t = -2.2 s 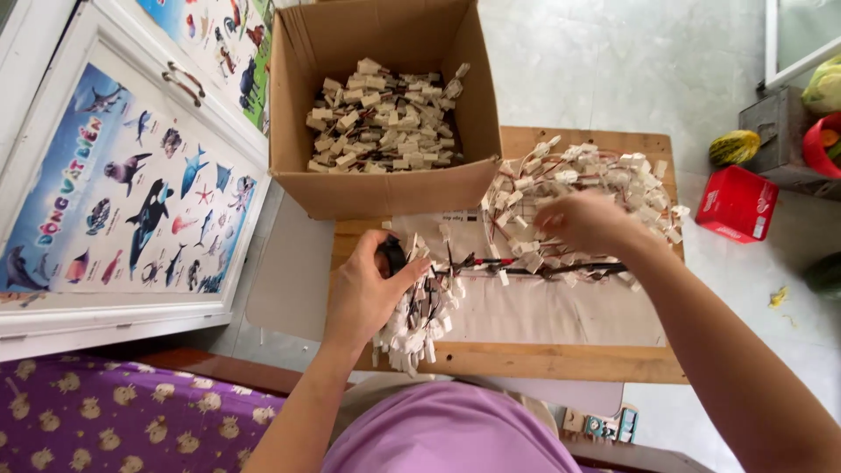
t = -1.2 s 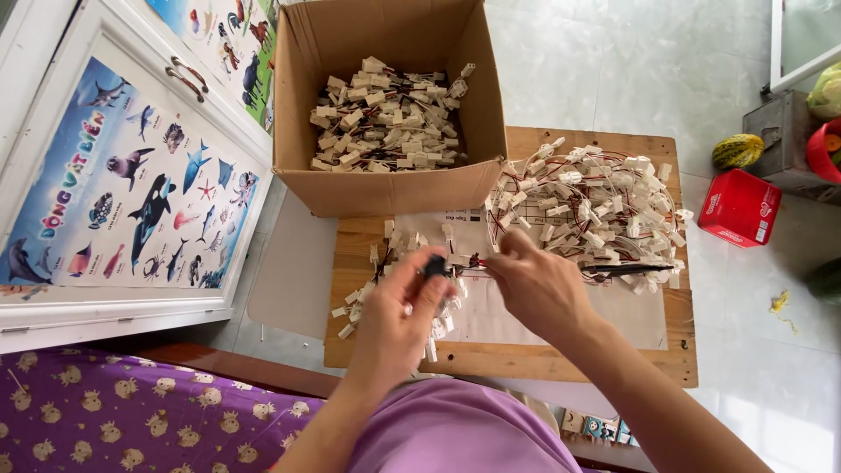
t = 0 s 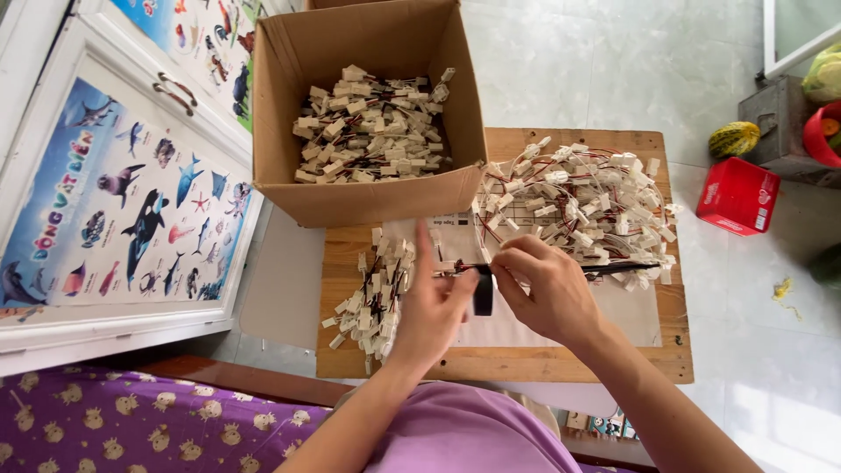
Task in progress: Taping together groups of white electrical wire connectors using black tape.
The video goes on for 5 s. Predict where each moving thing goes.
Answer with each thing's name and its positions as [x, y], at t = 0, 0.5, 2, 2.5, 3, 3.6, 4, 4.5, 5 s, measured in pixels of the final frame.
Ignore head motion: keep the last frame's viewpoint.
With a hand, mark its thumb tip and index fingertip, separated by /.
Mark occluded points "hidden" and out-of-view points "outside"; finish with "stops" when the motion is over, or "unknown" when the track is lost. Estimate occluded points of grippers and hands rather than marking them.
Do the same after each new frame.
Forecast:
black tape roll: [482, 292] [467, 310] [458, 343] [421, 287] [377, 270] [371, 245] [386, 258] [467, 311] [477, 291]
wire with white connectors: [491, 268] [491, 280] [476, 315] [459, 317] [402, 299] hidden hidden hidden hidden
wire with white connectors: hidden hidden hidden hidden hidden [572, 167] [477, 250] [485, 263] [489, 264]
left hand: [472, 276]/[420, 222] [412, 239]/[484, 279] [466, 321]/[469, 327] [440, 292]/[430, 268] [410, 275]/[392, 259] [397, 240]/[381, 229] [412, 254]/[401, 243] [469, 313]/[414, 248] [475, 273]/[420, 222]
right hand: [496, 269]/[497, 265] [500, 308]/[487, 299] [481, 317]/[478, 306] [461, 320]/[457, 318] [491, 260]/[468, 247] [573, 180]/[565, 174] [477, 259]/[474, 253] [491, 275]/[485, 266] [488, 283]/[483, 268]

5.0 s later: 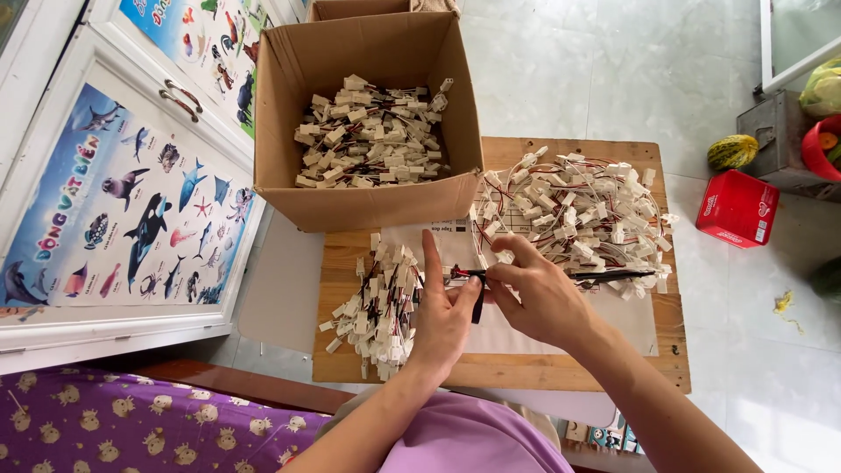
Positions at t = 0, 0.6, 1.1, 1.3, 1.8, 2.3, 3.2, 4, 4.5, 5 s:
black tape roll: [477, 300] [477, 261] [468, 331] [473, 298] [467, 362] [457, 311] [407, 286] [357, 272] [387, 271] [459, 317]
wire with white connectors: [489, 273] [490, 273] [487, 300] [487, 297] [483, 323] [473, 297] [447, 332] hidden hidden hidden
wire with white connectors: hidden hidden hidden hidden hidden hidden hidden [521, 221] [470, 270] [483, 275]
left hand: [476, 282]/[421, 232] [431, 296]/[416, 277] [474, 311]/[437, 227] [475, 325]/[427, 235] [464, 311]/[460, 252] [467, 326]/[464, 275] [431, 298]/[419, 271] [384, 274]/[360, 253] [413, 275]/[396, 253] [466, 317]/[407, 251]
right hand: [488, 292]/[483, 277] [500, 274]/[494, 262] [495, 306]/[487, 302] [495, 307]/[494, 308] [489, 332]/[490, 334] [472, 312]/[486, 304] [450, 336]/[447, 325] [525, 225]/[522, 222] [473, 273]/[472, 268] [488, 287]/[486, 281]

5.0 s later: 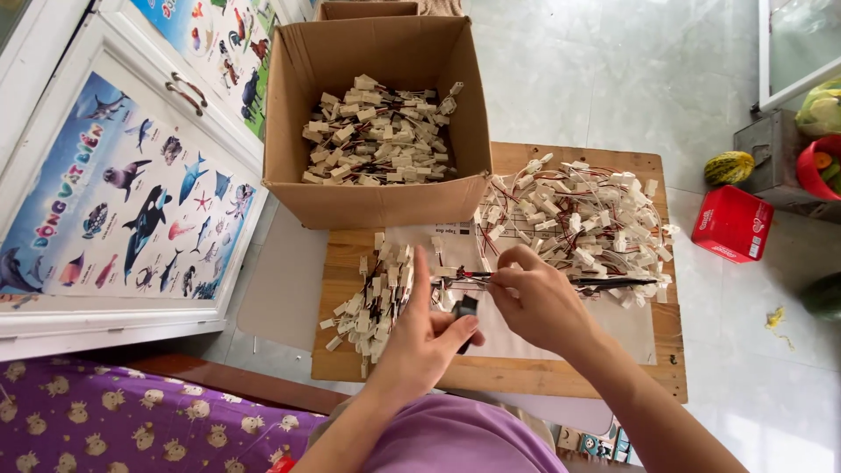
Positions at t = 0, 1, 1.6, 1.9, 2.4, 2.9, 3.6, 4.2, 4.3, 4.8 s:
black tape roll: [465, 318] [483, 298] [489, 322] [481, 319] [464, 364] [466, 321] [435, 311] [407, 281] [401, 280] [370, 285]
wire with white connectors: [489, 277] [496, 279] [505, 295] [492, 316] [486, 334] [482, 316] [473, 306] [437, 321] [439, 323] [391, 325]
left hand: [472, 319]/[415, 251] [465, 287]/[414, 232] [488, 323]/[452, 231] [477, 342]/[463, 259] [457, 298]/[468, 246] [479, 331]/[483, 283] [433, 299]/[437, 284] [442, 296]/[422, 260] [431, 296]/[417, 261] [403, 298]/[381, 269]
right hand: [494, 289]/[492, 284] [502, 282]/[502, 276] [508, 308]/[502, 310] [501, 322]/[495, 330] [491, 337]/[475, 341] [482, 319]/[478, 306] [483, 320]/[482, 300] [441, 330]/[437, 333] [444, 326]/[437, 333] [410, 330]/[398, 323]

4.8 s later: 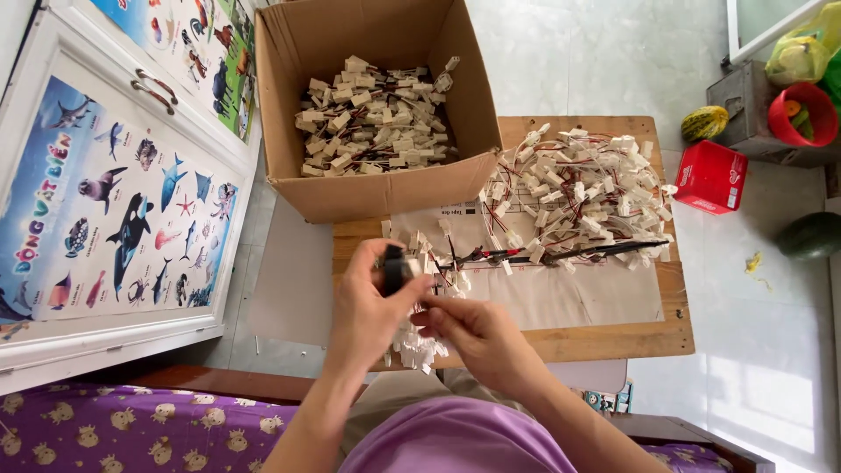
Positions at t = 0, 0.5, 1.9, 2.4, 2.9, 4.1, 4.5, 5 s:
black tape roll: [393, 271] [371, 280] [312, 207] [352, 200] [401, 207] [449, 253] [487, 279] [511, 270]
bundle of taped connector wires: [420, 305] [415, 288] [445, 76] stops
left hand: [430, 279]/[402, 253] [410, 285]/[367, 272] [318, 202]/[306, 194] [360, 201]/[342, 186] [409, 203]/[394, 192] [448, 245]/[443, 220] [482, 275]/[431, 216] [506, 271]/[453, 215]
right hand: [439, 312]/[424, 306] [410, 292]/[432, 272] [450, 316]/[360, 259] unknown

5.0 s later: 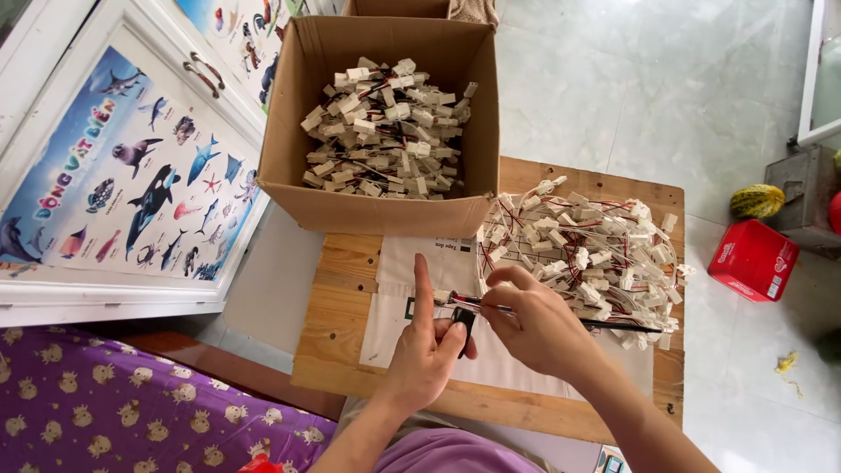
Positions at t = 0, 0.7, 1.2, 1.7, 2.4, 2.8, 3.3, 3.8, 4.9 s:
black tape roll: [461, 328] [470, 319] [473, 295] [474, 319] [486, 331] [480, 366] [454, 339] [443, 329] [357, 286]
wire with white connectors: [481, 304] [479, 303] [483, 322] [479, 349] [489, 339] [478, 356] [477, 354] [456, 360] [380, 309]
left hand: [456, 329]/[412, 258] [467, 301]/[421, 247] [433, 312]/[480, 341] [466, 334]/[457, 293] [489, 363]/[484, 306] [478, 360]/[477, 368] [460, 339]/[457, 312] [467, 342]/[449, 309] [384, 287]/[360, 267]
right hand: [486, 315]/[482, 306] [484, 325]/[478, 310] [494, 330]/[487, 319] [494, 358]/[492, 363] [504, 352]/[497, 354] [497, 360]/[497, 344] [493, 353]/[477, 351] [476, 362]/[462, 370] [460, 305]/[456, 298]

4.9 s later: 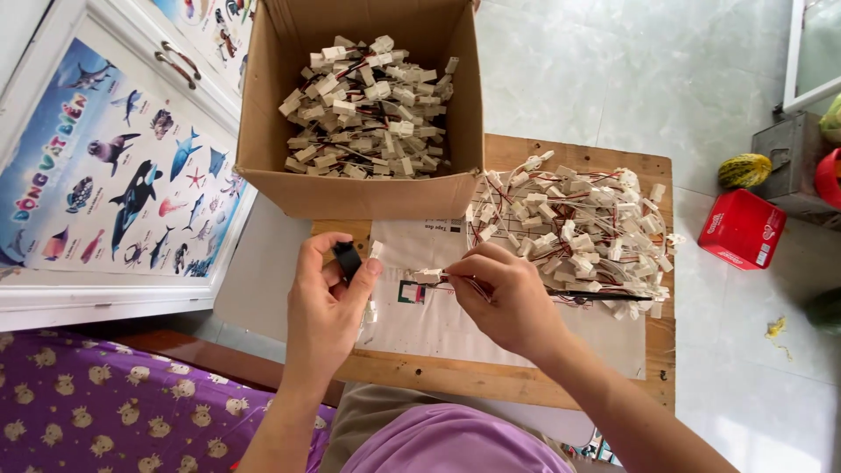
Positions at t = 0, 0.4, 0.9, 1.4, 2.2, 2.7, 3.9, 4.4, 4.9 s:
black tape roll: [347, 263] [432, 329] [460, 310] [461, 308] [480, 327] [489, 345] [466, 349] [454, 383] [438, 300]
wire with white connectors: [457, 277] [459, 281] [474, 283] [474, 283] [492, 311] [502, 325] [477, 335] [470, 353] [472, 336]
left hand: [376, 263]/[350, 244] [436, 325]/[394, 253] [460, 298]/[405, 237] [462, 278]/[400, 230] [486, 344]/[482, 287] [476, 326]/[481, 271] [474, 342]/[482, 304] [464, 340]/[470, 341] [459, 310]/[445, 285]
right hand: [453, 280]/[449, 274] [456, 288]/[454, 279] [483, 300]/[475, 291] [479, 294]/[477, 288] [499, 319]/[496, 325] [499, 328]/[484, 320] [481, 344]/[477, 327] [486, 353]/[481, 343] [473, 337]/[465, 335]

